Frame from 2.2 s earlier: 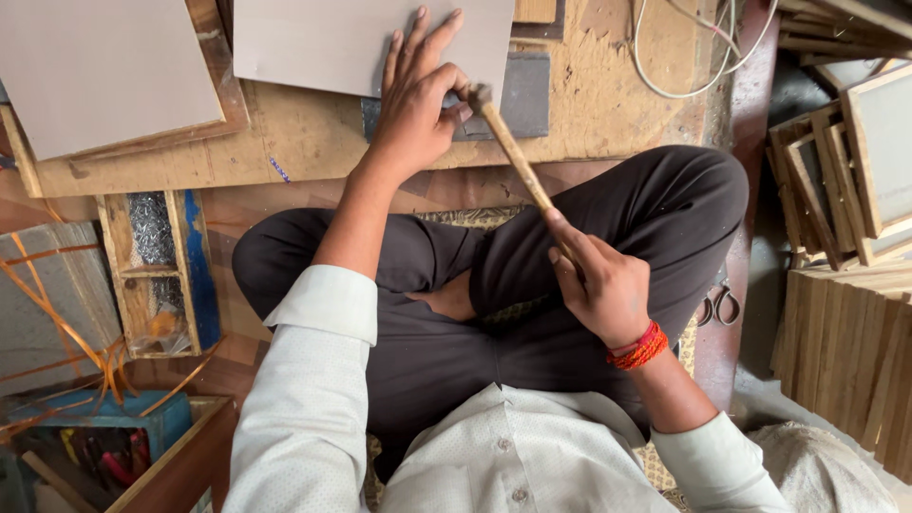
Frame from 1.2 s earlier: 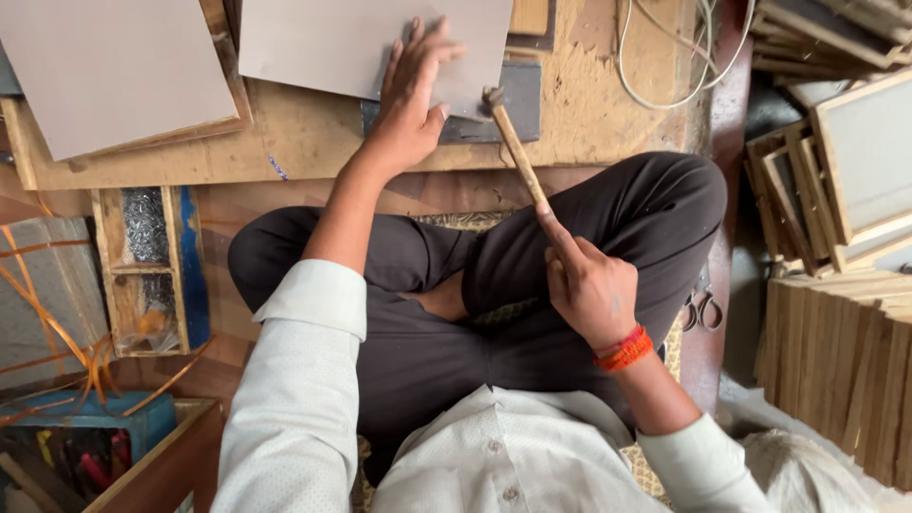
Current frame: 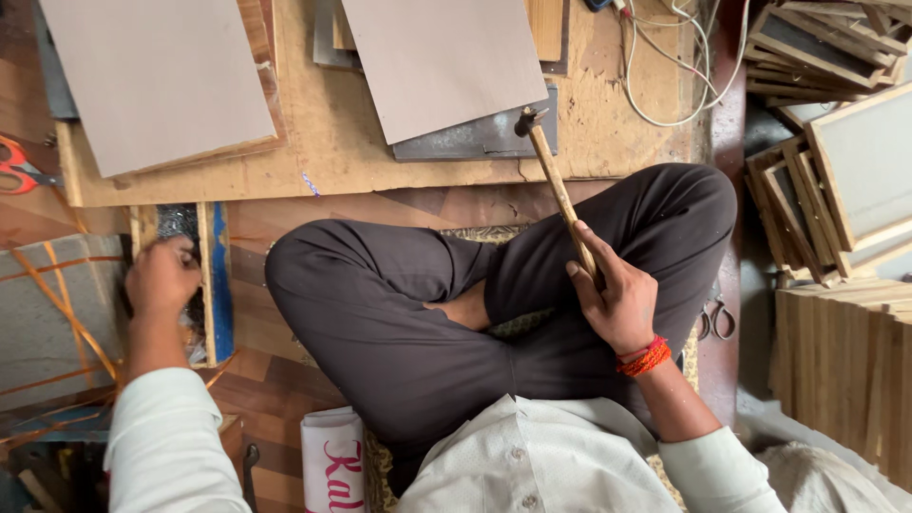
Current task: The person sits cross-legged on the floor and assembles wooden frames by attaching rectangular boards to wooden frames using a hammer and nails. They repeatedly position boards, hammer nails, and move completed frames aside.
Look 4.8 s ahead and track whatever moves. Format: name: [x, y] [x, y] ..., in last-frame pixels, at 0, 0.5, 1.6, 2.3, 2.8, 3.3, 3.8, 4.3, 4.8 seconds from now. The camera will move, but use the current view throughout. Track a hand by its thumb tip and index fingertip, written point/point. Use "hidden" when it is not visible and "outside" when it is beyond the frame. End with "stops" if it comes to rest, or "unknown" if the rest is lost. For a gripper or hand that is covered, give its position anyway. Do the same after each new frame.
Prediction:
wooden-handled hammer: [559, 191] [554, 185] [530, 159] [535, 147] [522, 167] [527, 339] [546, 357] stops
wooden frame with pale grey backing board: [445, 54] [445, 54] [464, 69] [464, 68] [460, 65] [440, 43] [596, 170] [525, 119] [405, 220]
left hand: [198, 258]/[197, 238] [198, 234]/[192, 234] [471, 110]/[466, 108] [451, 117]/[460, 67] [449, 116]/[447, 50] [380, 101]/[379, 108] [433, 210]/[425, 198] [233, 316]/[219, 308] [267, 357]/[265, 348]
right hand: [572, 264]/[580, 223] [573, 263]/[580, 221] [563, 235]/[570, 193] [573, 232]/[579, 197] [560, 243]/[557, 201] [566, 392]/[551, 347] [813, 191]/[762, 151] [688, 181]/[686, 149] [508, 186]/[490, 160]

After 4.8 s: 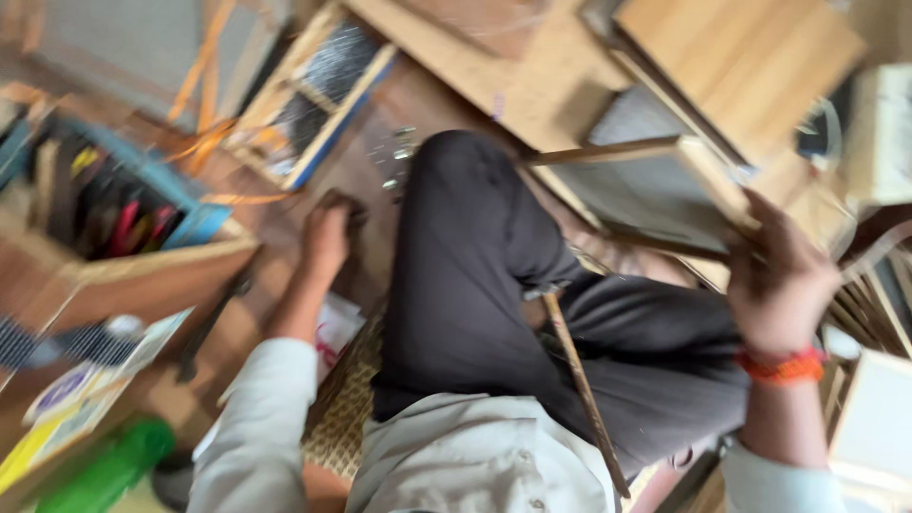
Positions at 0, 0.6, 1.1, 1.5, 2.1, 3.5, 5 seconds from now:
wooden frame with pale grey backing board: [648, 197] [764, 248] [761, 255] [764, 260] [759, 253] [728, 218] outside
small triangular metal hanger: hidden hidden hidden [655, 226] [658, 218] [684, 205] outside
left hand: [354, 214]/[360, 205] [724, 223]/[743, 212] [765, 235]/[765, 220] [768, 236]/[766, 224] [769, 229]/[752, 211] [709, 201]/[723, 198] [356, 83]/[361, 69]
right hand: [740, 233]/[752, 204] [736, 260]/[781, 221] [751, 253]/[775, 242] [766, 255]/[803, 251] [756, 248]/[770, 240] [766, 226]/[791, 212] outside

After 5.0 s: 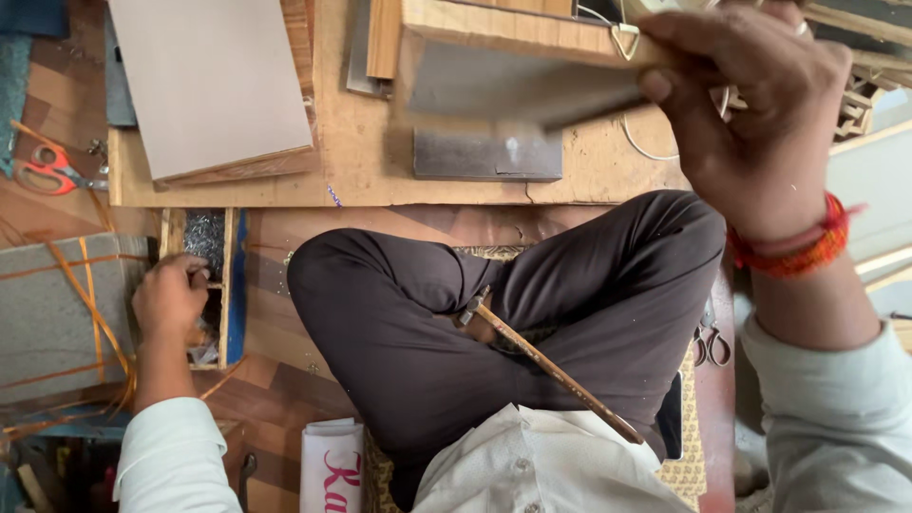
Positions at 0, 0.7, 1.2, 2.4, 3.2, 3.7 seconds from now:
wooden-handled hammer: [549, 366] [549, 366] [529, 342] [568, 212] [593, 194] [550, 192]
wooden frame with pale grey backing board: [520, 60] [486, 76] [497, 83] [511, 90] [494, 101] [507, 96]
small triangular metal hanger: [624, 40] [502, 157] stops
left hand: [206, 265]/[203, 252] [219, 248]/[213, 245] [271, 175]/[256, 160] [508, 138]/[503, 135] [494, 140]/[503, 114] [490, 143]/[506, 89]
right hand: [647, 83]/[639, 60] [523, 149]/[515, 139] [557, 367]/[534, 318] [596, 266]/[607, 229] [603, 243]/[612, 215] [588, 250]/[590, 215]

